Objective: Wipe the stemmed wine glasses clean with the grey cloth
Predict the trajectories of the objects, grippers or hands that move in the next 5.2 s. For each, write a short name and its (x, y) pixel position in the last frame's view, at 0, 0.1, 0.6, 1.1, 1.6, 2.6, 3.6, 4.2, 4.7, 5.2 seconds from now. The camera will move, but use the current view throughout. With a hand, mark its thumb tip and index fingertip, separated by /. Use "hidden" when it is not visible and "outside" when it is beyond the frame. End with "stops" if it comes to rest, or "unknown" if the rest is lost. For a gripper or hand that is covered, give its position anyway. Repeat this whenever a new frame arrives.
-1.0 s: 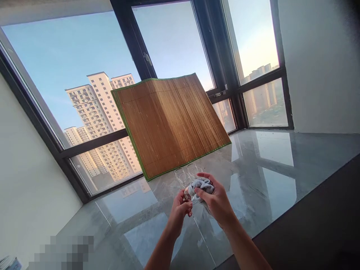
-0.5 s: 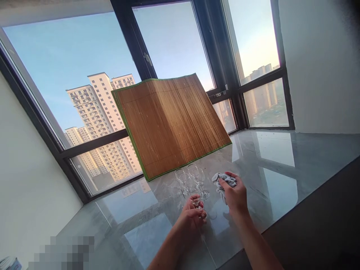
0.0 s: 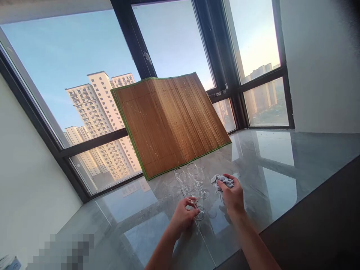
clear stemmed wine glass: (193, 199) (193, 199) (193, 198) (193, 195) (192, 193) (180, 181) (147, 199) (150, 198) stops
left hand: (200, 210)/(198, 202) (199, 212)/(197, 205) (202, 218)/(199, 199) (203, 213)/(200, 194) (204, 211)/(198, 191) (195, 201)/(194, 189) (161, 218)/(162, 205) stops
right hand: (218, 178)/(223, 175) (217, 178)/(223, 175) (217, 179)/(222, 175) (217, 178)/(221, 175) (215, 178)/(220, 175) (215, 179)/(219, 175) (210, 181)/(218, 167) (192, 182)/(206, 170) (190, 180)/(196, 170) (182, 184)/(189, 171)

